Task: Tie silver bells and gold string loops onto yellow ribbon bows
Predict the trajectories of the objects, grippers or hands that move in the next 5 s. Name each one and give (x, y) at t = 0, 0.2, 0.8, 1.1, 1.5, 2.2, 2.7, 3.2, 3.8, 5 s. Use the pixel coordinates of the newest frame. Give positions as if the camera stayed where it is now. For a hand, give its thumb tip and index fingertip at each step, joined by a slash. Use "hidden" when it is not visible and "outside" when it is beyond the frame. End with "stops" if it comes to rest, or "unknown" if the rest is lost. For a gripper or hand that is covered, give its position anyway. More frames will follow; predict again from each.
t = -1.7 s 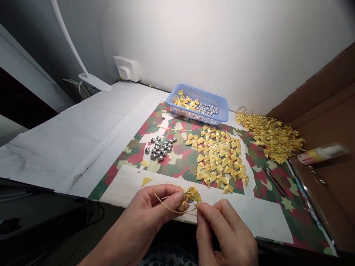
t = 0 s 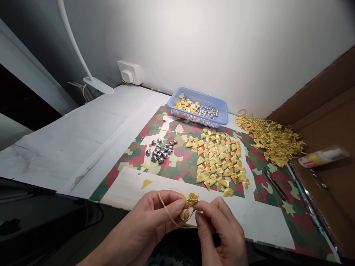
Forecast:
yellow ribbon bow with silver bell and gold loop: (191, 201) (191, 201) (190, 203) (190, 203) (189, 203) (195, 208) (194, 208) (193, 208) (193, 204) (192, 205)
left hand: (191, 199)/(188, 218) (190, 201)/(188, 217) (190, 202)/(184, 219) (187, 200)/(183, 217) (190, 201)/(184, 219) (197, 206)/(193, 222) (192, 205)/(188, 224) (194, 209)/(184, 226) (192, 206)/(188, 218) (190, 210)/(186, 217)
right hand: (204, 211)/(191, 212) (202, 211)/(191, 214) (202, 209)/(192, 214) (203, 208)/(192, 214) (201, 209)/(194, 218) (199, 211)/(194, 221) (205, 209)/(198, 216) (207, 211)/(198, 211) (198, 213)/(191, 216) (201, 214)/(194, 220)

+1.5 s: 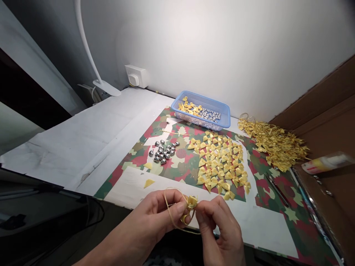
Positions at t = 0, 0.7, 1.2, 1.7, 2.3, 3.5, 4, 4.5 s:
yellow ribbon bow with silver bell and gold loop: (191, 203) (196, 208) stops
left hand: (191, 201)/(185, 219) (199, 205)/(194, 222) (193, 205)/(189, 223) (195, 209)/(185, 225) (193, 205)/(189, 218) (191, 210)/(187, 217) (196, 210)/(188, 221) (195, 212)/(188, 223)
right hand: (202, 210)/(195, 218) (200, 212)/(195, 221) (206, 210)/(199, 216) (207, 211)/(199, 211) (199, 213)/(192, 216) (202, 215)/(194, 220) (201, 215)/(194, 221) (202, 213)/(195, 224)

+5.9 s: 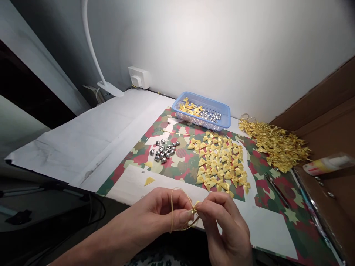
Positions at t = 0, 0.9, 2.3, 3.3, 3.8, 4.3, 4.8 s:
yellow ribbon bow with silver bell and gold loop: (195, 208) (193, 203) (193, 206) (195, 207) (196, 209) (191, 203) (189, 202)
left hand: (199, 213)/(189, 226) (196, 206)/(185, 217) (184, 207)/(182, 226) (195, 208)/(195, 225) (192, 209)/(192, 220) (191, 200)/(190, 213) (192, 207)/(190, 206)
right hand: (205, 209)/(196, 212) (202, 213)/(191, 215) (210, 215)/(204, 204) (202, 207)/(203, 223) (200, 204)/(202, 220) (208, 220)/(201, 211) (199, 218)/(189, 216)

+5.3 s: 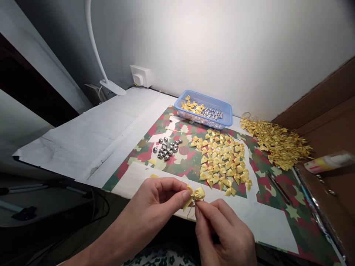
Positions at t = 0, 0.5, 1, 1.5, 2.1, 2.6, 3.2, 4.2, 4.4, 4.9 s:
yellow ribbon bow with silver bell and gold loop: (195, 196) (195, 195) (195, 196) (196, 196) (195, 196) (197, 200) (199, 200) (202, 201) (199, 197) (192, 185)
left hand: (198, 198)/(194, 202) (197, 202)/(196, 199) (200, 197)/(197, 201) (198, 194)/(194, 203) (196, 194)/(193, 209) (200, 200)/(198, 212) (201, 205)/(198, 211) (202, 201)/(197, 212) (199, 194)/(196, 211) (183, 184)/(185, 194)
right hand: (203, 211)/(193, 212) (203, 210)/(193, 214) (203, 208)/(192, 211) (201, 207)/(193, 211) (202, 205)/(195, 209) (205, 207)/(197, 208) (208, 206)/(198, 206) (205, 206)/(210, 203) (210, 200)/(204, 201) unknown

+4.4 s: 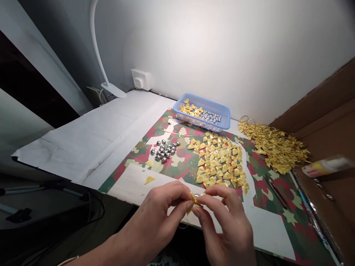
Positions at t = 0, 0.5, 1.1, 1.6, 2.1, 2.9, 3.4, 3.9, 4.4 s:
yellow ribbon bow with silver bell and gold loop: (194, 201) (188, 188) (194, 195) (191, 196) (190, 195) (193, 192) (196, 193) (191, 197) (185, 196)
left hand: (195, 198)/(191, 215) (179, 187)/(181, 198) (186, 194)/(190, 208) (187, 195)/(187, 209) (182, 196)/(189, 190) (190, 202)/(190, 208) (187, 200)/(184, 189) (190, 190)/(186, 204) (179, 189)/(181, 196)

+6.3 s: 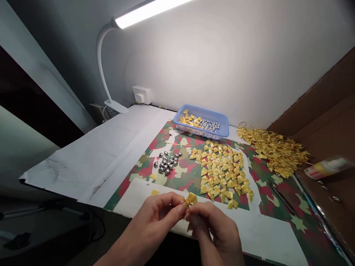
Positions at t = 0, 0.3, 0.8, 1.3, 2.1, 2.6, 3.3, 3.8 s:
yellow ribbon bow with silver bell and gold loop: (190, 201) (189, 201) (189, 204) (189, 205) (187, 198) (189, 206) (188, 204) (188, 208)
sewing needle with thin thread: hidden (191, 207) (190, 208) (192, 208) (212, 200) (227, 195) (254, 188) (242, 186)
left hand: (192, 202)/(189, 217) (189, 201)/(185, 217) (191, 196)/(183, 214) (190, 195)/(185, 211) (192, 206)/(194, 216) (194, 200)/(183, 216) (185, 192)/(176, 203) (187, 194)/(177, 207)

